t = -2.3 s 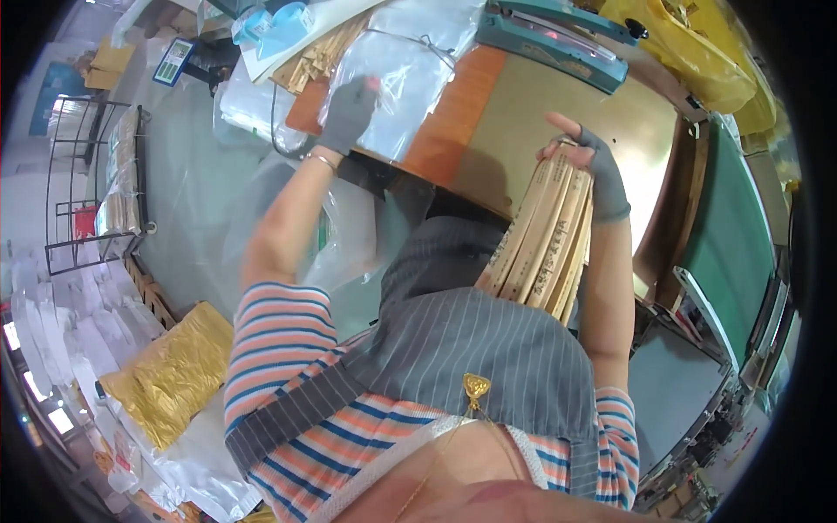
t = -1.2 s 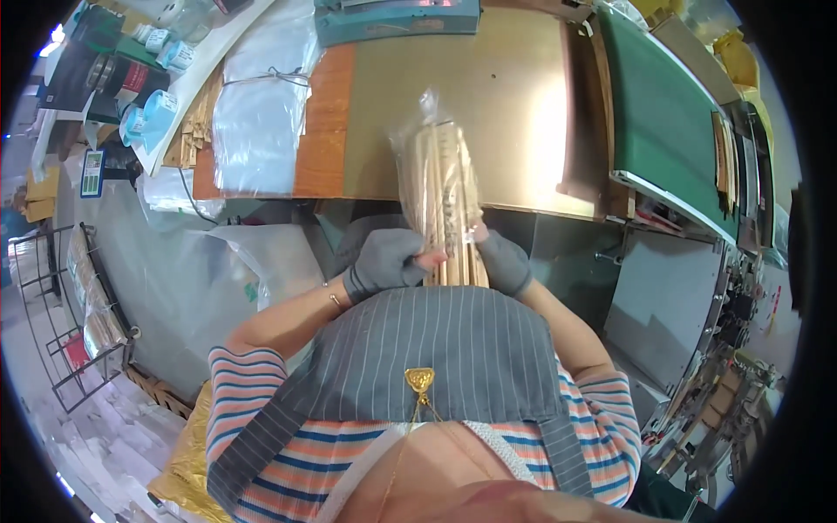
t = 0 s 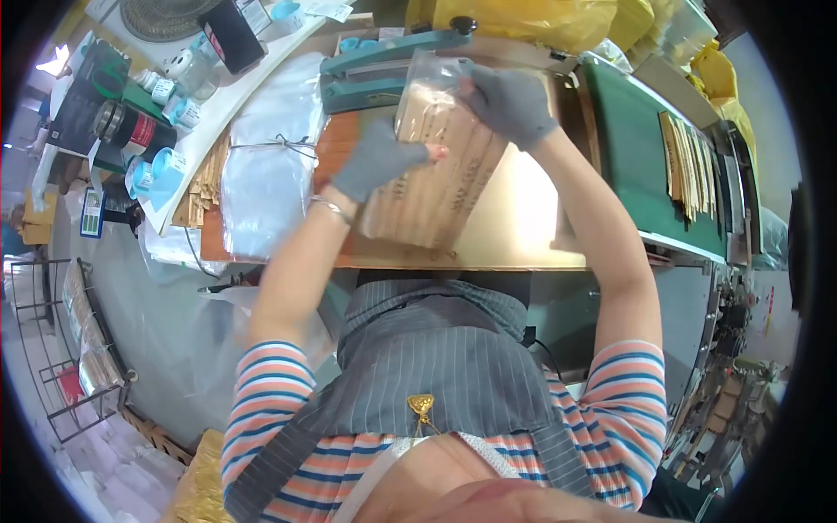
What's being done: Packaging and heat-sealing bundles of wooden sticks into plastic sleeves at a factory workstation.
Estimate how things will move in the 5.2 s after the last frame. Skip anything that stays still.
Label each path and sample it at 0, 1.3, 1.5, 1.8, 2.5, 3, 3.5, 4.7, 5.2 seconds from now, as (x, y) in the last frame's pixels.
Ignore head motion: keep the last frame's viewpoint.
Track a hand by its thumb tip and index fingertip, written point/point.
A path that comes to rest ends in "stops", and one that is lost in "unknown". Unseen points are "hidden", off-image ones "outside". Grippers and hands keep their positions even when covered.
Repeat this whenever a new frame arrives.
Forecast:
bundle of paper-wrapped sticks: (432, 167) (413, 137) (410, 142) (395, 151) (366, 164) stops
clear plastic sleeve: (434, 154) (413, 133) (410, 140) (395, 148) (366, 164) stops
bundle of paper-wrapped sticks: (688, 165) (688, 165) (688, 165) (688, 165) (688, 165) (688, 165) (688, 165) (558, 116) (597, 108)
left hand: (441, 157)/(434, 132) (370, 123)/(381, 121) (372, 125)/(388, 121) (359, 137)/(371, 132) (474, 154)/(470, 130) (468, 148)/(462, 134) (469, 148)/(466, 136) (484, 142)/(472, 120) (486, 149)/(469, 120)
right hand: (469, 86)/(485, 91) (452, 178)/(472, 147) (444, 220)/(458, 189) (445, 223)/(456, 194) (437, 227)/(452, 200) (438, 225)/(452, 198) (438, 226)/(453, 198) (554, 110)/(564, 105) (682, 169)/(697, 186)

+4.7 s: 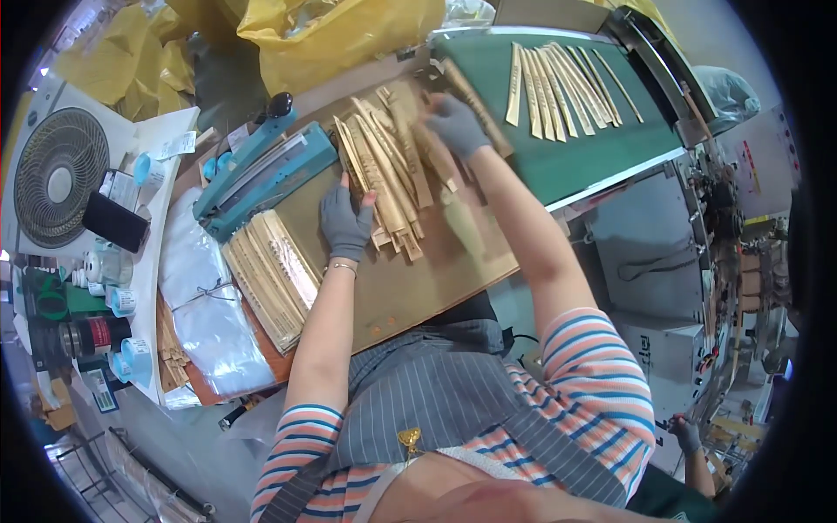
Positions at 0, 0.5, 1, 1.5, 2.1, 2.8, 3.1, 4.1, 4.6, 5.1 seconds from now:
bundle of paper-wrapped sticks: (386, 170) (402, 158) (402, 166) (369, 220) (346, 301) (353, 412) (346, 414) (389, 343) (370, 263) (389, 275)
clear plastic sleeve: hidden hidden hidden hidden hidden (216, 332) (211, 344) (372, 294) (379, 229) (393, 230)
left hand: (368, 192)/(347, 175) (373, 198)/(344, 178) (379, 187)/(351, 172) (375, 185)/(367, 180) (389, 280)/(362, 221) (250, 358)/(242, 358) (183, 337)/(200, 335) (379, 351)/(374, 360) (309, 226)/(302, 230) (319, 217)/(326, 207)
right hand: (420, 117)/(431, 101) (590, 86)/(615, 92) (419, 116)/(443, 97) (369, 177)/(365, 169) (361, 297)/(352, 192) (340, 282)/(347, 289) (322, 294)/(293, 280) (410, 318)/(387, 318) (419, 170)/(420, 165) (457, 152)/(452, 146)

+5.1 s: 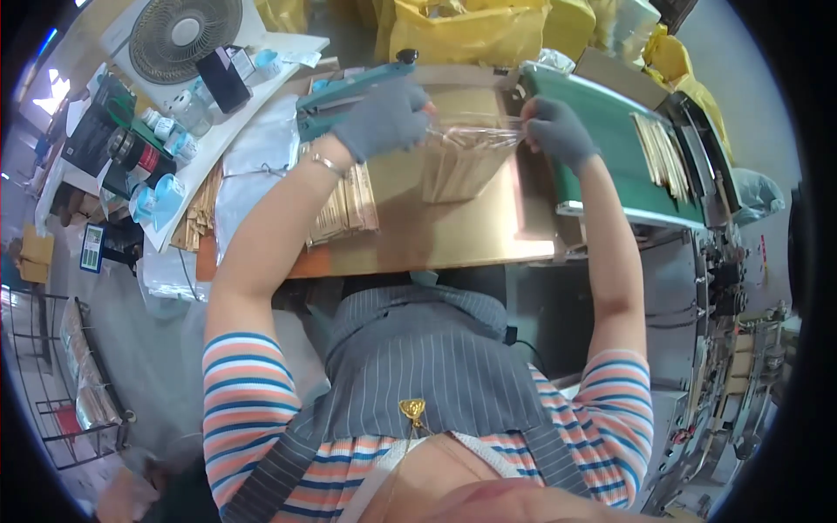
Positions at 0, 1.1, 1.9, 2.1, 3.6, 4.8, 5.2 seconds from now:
bundle of paper-wrapped sticks: (345, 207) (345, 207) (332, 214) (328, 216) (249, 351) hidden hidden
clear plastic sleeve: (345, 207) (345, 207) (332, 214) (328, 216) hidden hidden hidden
bundle of paper-wrapped sticks: (464, 160) (380, 161) (354, 175) (328, 194) (247, 346) hidden hidden
clear plastic sleeve: (468, 150) (380, 158) (353, 171) (328, 194) (247, 346) hidden hidden
clear plastic sleeve: hidden hidden hidden hidden hidden (354, 204) (413, 179)
teal heat sealer: (337, 102) (357, 113) (364, 109) stops
large translucent plastic sack: (245, 339) (245, 339) (245, 339) (245, 339) (258, 355) (215, 338) (215, 338)
left hand: (429, 112)/(430, 116) (364, 138)/(366, 144) (339, 150)/(338, 152) (325, 187)/(316, 187) (220, 309)/(223, 317) (343, 192)/(346, 192) (393, 180)/(403, 157)
right hand: (525, 123)/(522, 121) (402, 72)/(414, 76) (386, 144)/(407, 130) (344, 192)/(344, 195) (250, 294)/(257, 300) (356, 211)/(362, 218) (436, 155)/(452, 160)

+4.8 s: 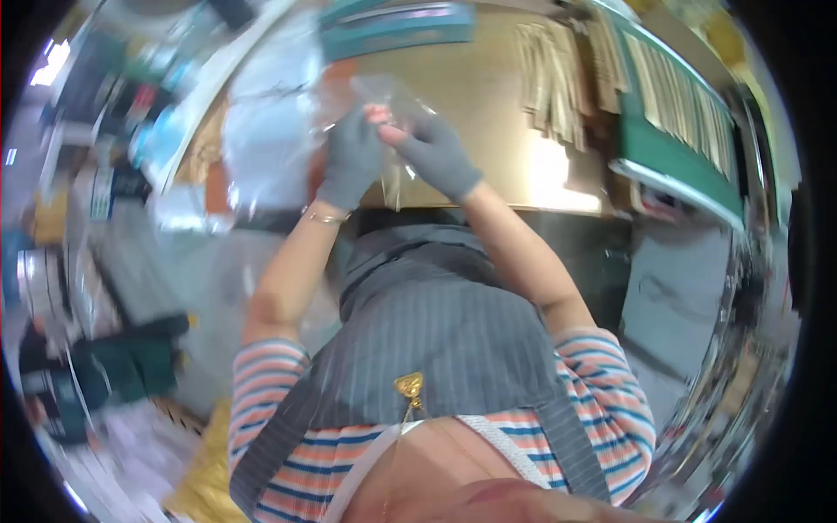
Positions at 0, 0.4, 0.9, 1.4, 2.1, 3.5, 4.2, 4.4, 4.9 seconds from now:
bundle of paper-wrapped sticks: (556, 81) (556, 81) (547, 88) (529, 73) (496, 101) (461, 217) (454, 197) (456, 186) (491, 44)
clear plastic sleeve: (390, 128) (464, 106) (390, 74) (436, 71) (436, 71) (402, 109) (447, 182) (451, 170) (490, 42)
left hand: (378, 114)/(381, 114) (443, 107)/(455, 79) (458, 84)/(437, 67) (499, 99)/(476, 67) (500, 78)/(492, 78) (485, 132)/(486, 120) (468, 226)/(437, 232) (477, 193)/(453, 188) outside/(415, 12)
right hand: (392, 136)/(398, 144) (490, 82)/(507, 90) (551, 73)/(583, 75) (668, 98)/(672, 100) (501, 73)/(487, 80) (455, 106)/(425, 101) (484, 208)/(480, 212) (496, 179)/(500, 177) (555, 20)/(545, 22)

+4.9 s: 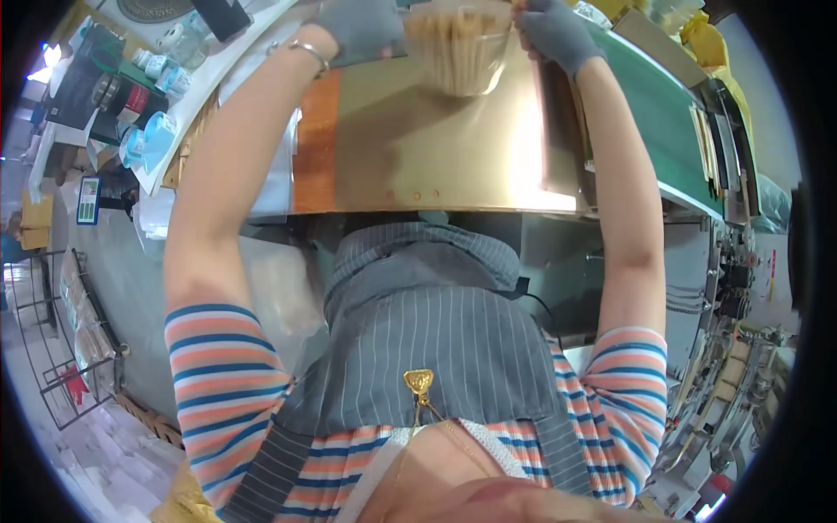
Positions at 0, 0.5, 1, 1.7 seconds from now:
bundle of paper-wrapped sticks: (458, 46) (461, 75) (408, 87) (388, 94)
clear plastic sleeve: (458, 46) (466, 63) (412, 85) (391, 100)
left hand: (396, 8)/(386, 20) (419, 14)/(421, 19) (424, 70)/(419, 44) (380, 67)/(379, 68)
right hand: (519, 21)/(509, 23) (535, 35)/(531, 34) (438, 4)/(448, 28) (426, 5)/(432, 8)

